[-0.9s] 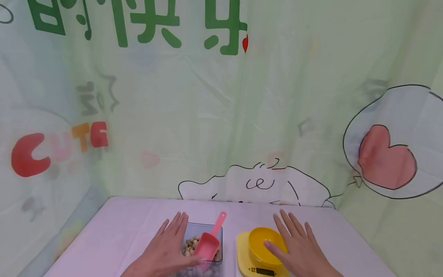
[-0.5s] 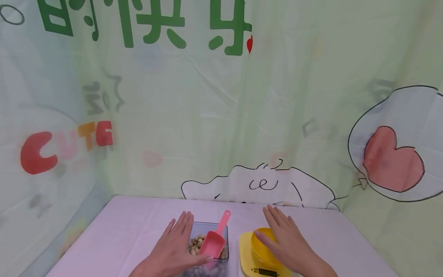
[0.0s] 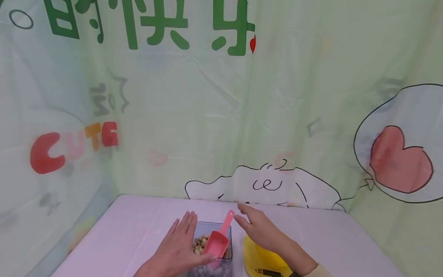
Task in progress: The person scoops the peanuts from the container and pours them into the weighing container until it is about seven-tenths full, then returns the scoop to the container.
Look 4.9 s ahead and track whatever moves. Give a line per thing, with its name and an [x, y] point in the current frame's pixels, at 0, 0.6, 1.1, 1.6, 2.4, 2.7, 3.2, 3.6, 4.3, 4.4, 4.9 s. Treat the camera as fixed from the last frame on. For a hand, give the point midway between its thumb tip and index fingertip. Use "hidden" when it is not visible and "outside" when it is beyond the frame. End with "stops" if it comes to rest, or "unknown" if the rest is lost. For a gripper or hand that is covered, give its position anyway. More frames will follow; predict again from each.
pink plastic scoop: [220, 239] [220, 239] [221, 241] [225, 228] [224, 238] [222, 238] [224, 243] stops
right hand: [245, 210] [237, 212] [237, 219] [239, 215] [236, 222] [230, 225] [233, 228] [233, 232] stops

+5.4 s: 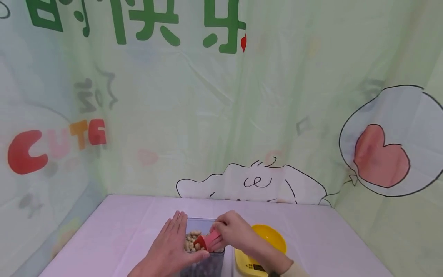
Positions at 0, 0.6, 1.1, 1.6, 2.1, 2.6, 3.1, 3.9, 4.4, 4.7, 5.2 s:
pink plastic scoop: [207, 241] [207, 240] [209, 239] [211, 238] [215, 236] [221, 229] [239, 224] [266, 225] [280, 230] [285, 232] [286, 236]
right hand: [220, 232] [225, 229] [231, 227] [235, 227] [240, 225] [249, 219] [268, 215] [298, 220] [310, 226] [315, 228] [320, 233]

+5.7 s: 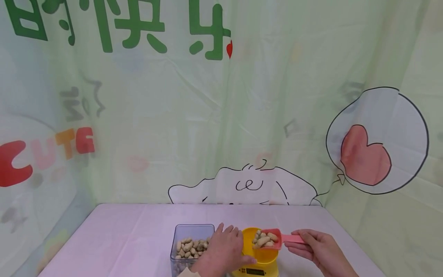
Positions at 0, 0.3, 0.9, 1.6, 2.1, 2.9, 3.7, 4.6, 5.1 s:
pink plastic scoop: [276, 239] [277, 239] [279, 238] [278, 238] [277, 237] [273, 232] [252, 226] [225, 223] [214, 227]
left hand: [259, 248] [259, 248] [259, 246] [259, 247] [259, 247] [253, 235] [221, 221] [197, 236] [198, 236]
right hand: [307, 231] [305, 231] [306, 230] [302, 231] [305, 231] [303, 226] [283, 221] [256, 214] [240, 216]

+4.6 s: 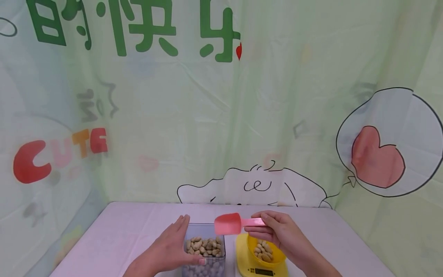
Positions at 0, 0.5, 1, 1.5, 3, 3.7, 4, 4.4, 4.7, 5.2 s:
pink plastic scoop: [235, 223] [224, 226] [219, 229] [217, 234] [210, 244] [206, 246] [205, 246] [208, 244] stops
right hand: [265, 214] [250, 216] [240, 218] [231, 224] [222, 234] [223, 234] [222, 233] [226, 232] [221, 233] [227, 229]

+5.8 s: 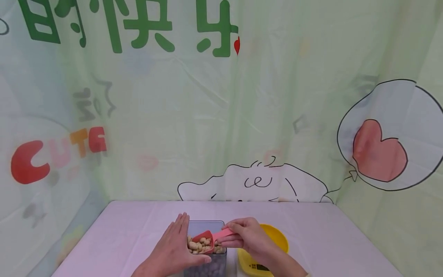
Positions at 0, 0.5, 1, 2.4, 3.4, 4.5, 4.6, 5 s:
pink plastic scoop: [210, 239] [214, 237] [220, 234] [252, 222] [275, 223] [290, 228] [290, 228] [289, 232]
right hand: [233, 225] [240, 224] [247, 221] [282, 214] [308, 219] [323, 224] stops

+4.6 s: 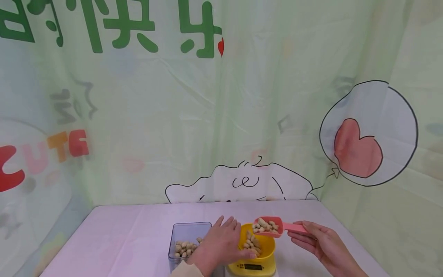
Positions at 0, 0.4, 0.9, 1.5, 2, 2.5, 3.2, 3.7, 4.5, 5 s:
pink plastic scoop: [276, 226] [275, 230] [272, 230] [274, 230] [273, 230] [270, 226] [260, 223] [255, 221] [234, 219] [219, 222]
left hand: [258, 239] [257, 242] [257, 243] [257, 242] [258, 240] [254, 229] [239, 224] [226, 220] [203, 226] [195, 233]
right hand: [307, 222] [305, 223] [300, 221] [302, 220] [302, 221] [300, 218] [290, 214] [284, 212] [263, 208] [245, 211]

